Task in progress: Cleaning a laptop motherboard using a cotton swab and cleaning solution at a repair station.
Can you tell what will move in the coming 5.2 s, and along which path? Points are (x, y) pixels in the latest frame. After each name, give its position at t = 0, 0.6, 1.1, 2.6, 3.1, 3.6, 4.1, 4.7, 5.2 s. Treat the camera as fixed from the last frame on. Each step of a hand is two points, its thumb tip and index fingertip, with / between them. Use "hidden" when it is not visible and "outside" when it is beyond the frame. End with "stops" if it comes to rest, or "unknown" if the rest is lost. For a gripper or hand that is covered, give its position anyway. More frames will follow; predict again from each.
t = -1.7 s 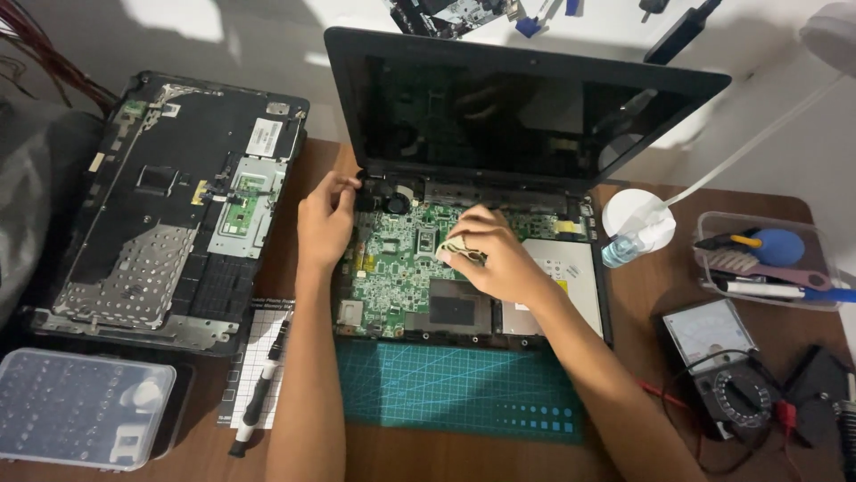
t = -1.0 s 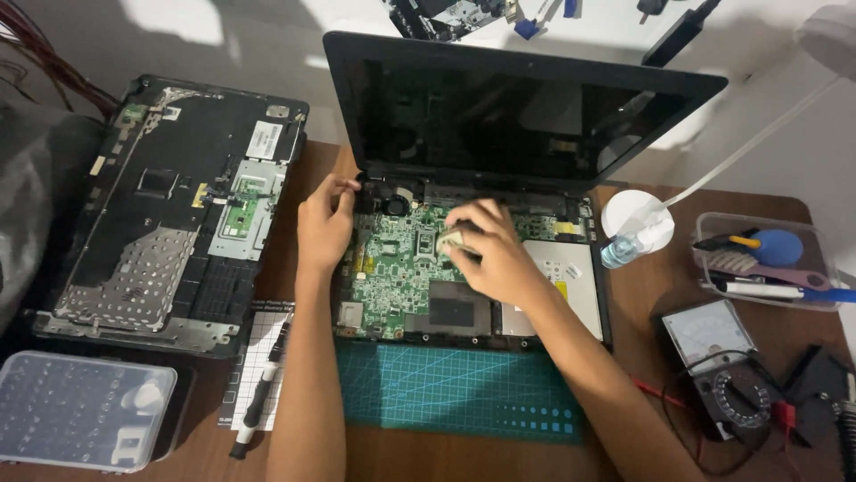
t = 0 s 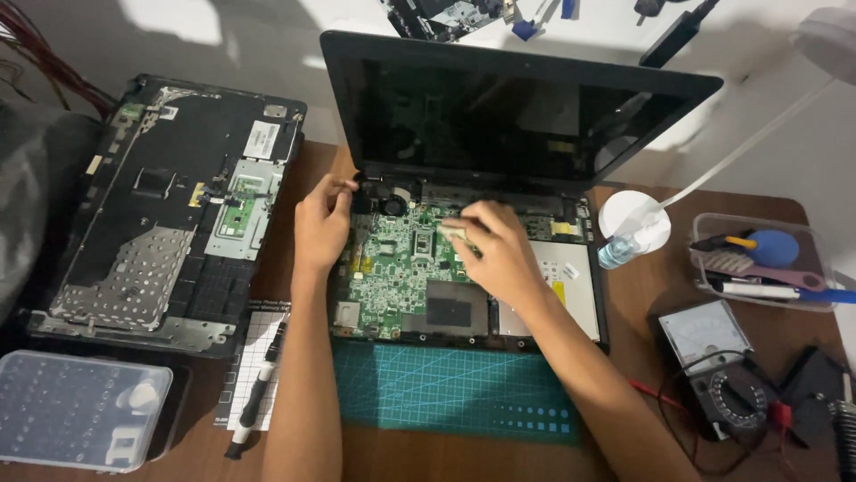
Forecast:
crumpled off-white cleaning wipe: (455, 234) (395, 276) (384, 299) (387, 310) (393, 288) (394, 287) (390, 301) (394, 283) (392, 305)
right hand: (452, 233)/(459, 238) (408, 281)/(387, 272) (393, 300)/(371, 296) (393, 307)/(381, 316) (395, 292)/(383, 291) (398, 292)/(390, 291) (392, 302)/(387, 303) (400, 285)/(397, 284) (395, 299)/(394, 307)

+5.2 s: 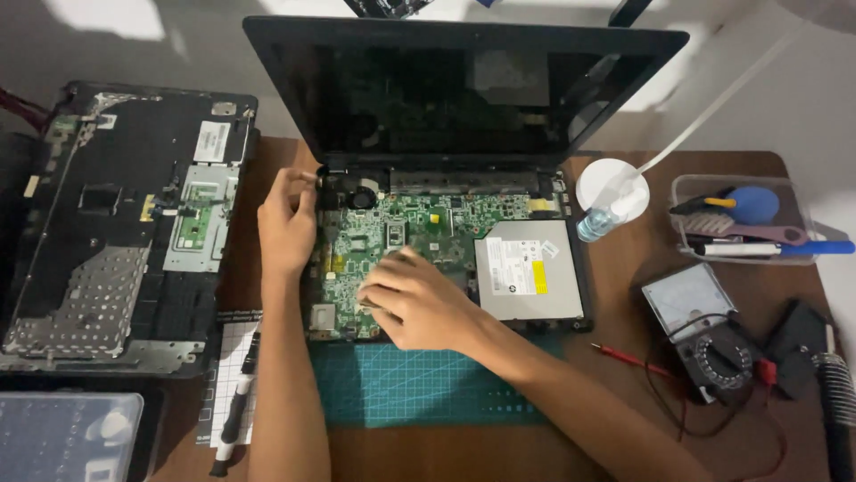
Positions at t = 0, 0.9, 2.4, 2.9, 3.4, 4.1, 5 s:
crumpled off-white cleaning wipe: (365, 304) (364, 283) (363, 290) (363, 293) (367, 310) (368, 297) (366, 284)
right hand: (367, 297)/(368, 306) (366, 285)/(363, 279) (367, 290)/(368, 289) (366, 292)/(366, 291) (362, 315)/(366, 314) (367, 301)/(375, 302) (368, 285)/(372, 287)

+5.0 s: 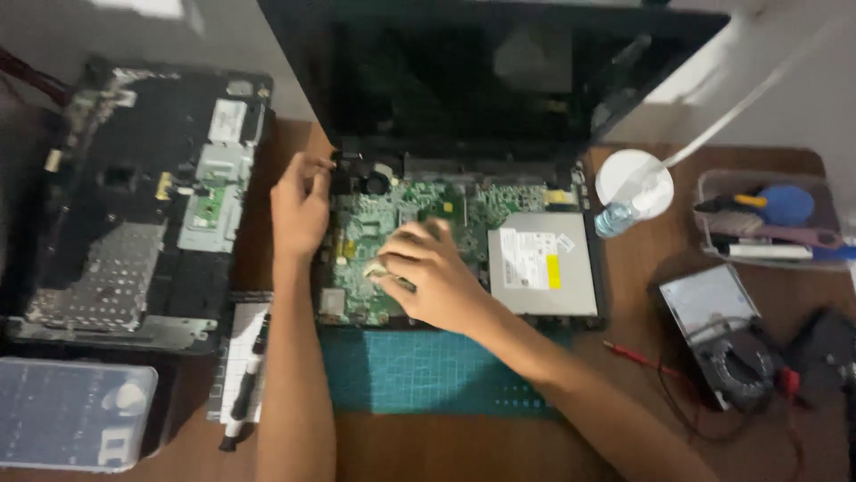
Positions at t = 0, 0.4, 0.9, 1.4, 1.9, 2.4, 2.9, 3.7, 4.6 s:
crumpled off-white cleaning wipe: (376, 270) (379, 261) (432, 197) (417, 214) (414, 216) (406, 232) (409, 231) (419, 235) (441, 208)
right hand: (378, 272)/(382, 273) (384, 261)/(383, 263) (442, 200)/(433, 199) (426, 211)/(421, 213) (425, 221)/(409, 213) (412, 236)/(400, 233) (417, 228)/(416, 237) (419, 232)/(417, 235) (441, 210)/(450, 220)

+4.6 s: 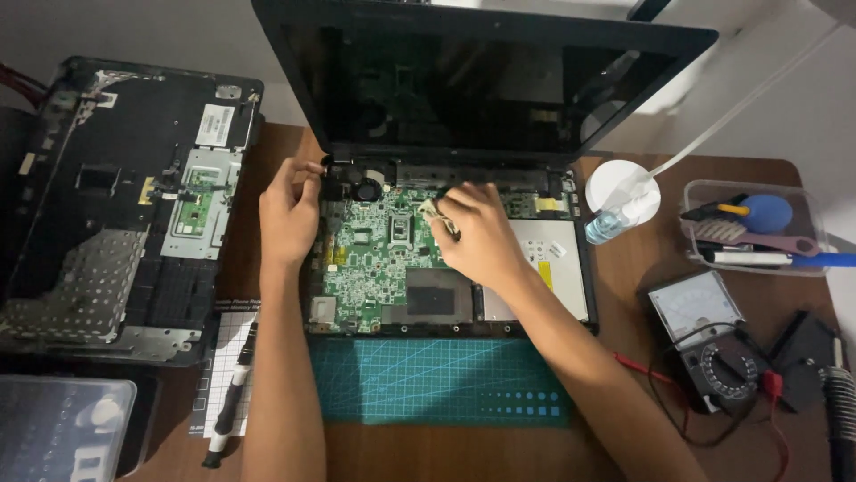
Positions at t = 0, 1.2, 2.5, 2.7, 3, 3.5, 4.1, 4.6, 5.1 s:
crumpled off-white cleaning wipe: (433, 214) (441, 206) (434, 206) (430, 223) (434, 209) (434, 218) (450, 206) (434, 224) (413, 227)
right hand: (433, 216)/(442, 226) (445, 214)/(446, 228) (437, 212)/(441, 221) (429, 228)/(437, 240) (435, 211)/(437, 218) (440, 221)/(449, 235) (450, 215)/(458, 221) (433, 217)/(423, 216) (426, 231)/(406, 222)

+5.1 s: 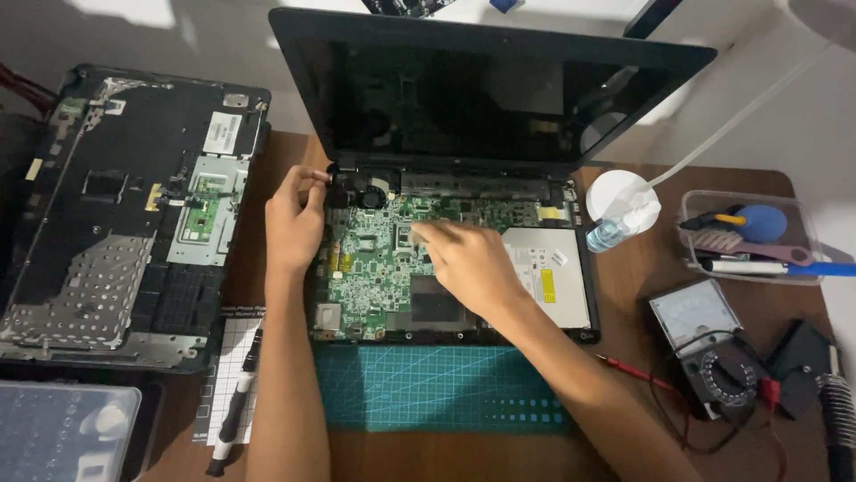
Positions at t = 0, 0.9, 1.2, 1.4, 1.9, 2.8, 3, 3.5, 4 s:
crumpled off-white cleaning wipe: (417, 236) (358, 238) (336, 219) (341, 236) (352, 279) (450, 227) (460, 239) (484, 253) (518, 216)
right hand: (430, 239)/(411, 230) (379, 253)/(358, 253) (361, 211)/(330, 203) (354, 237)/(325, 233) (374, 280)/(350, 286) (460, 228)/(442, 225) (464, 240)/(446, 240) (487, 252)/(474, 251) (512, 218)/(515, 222)

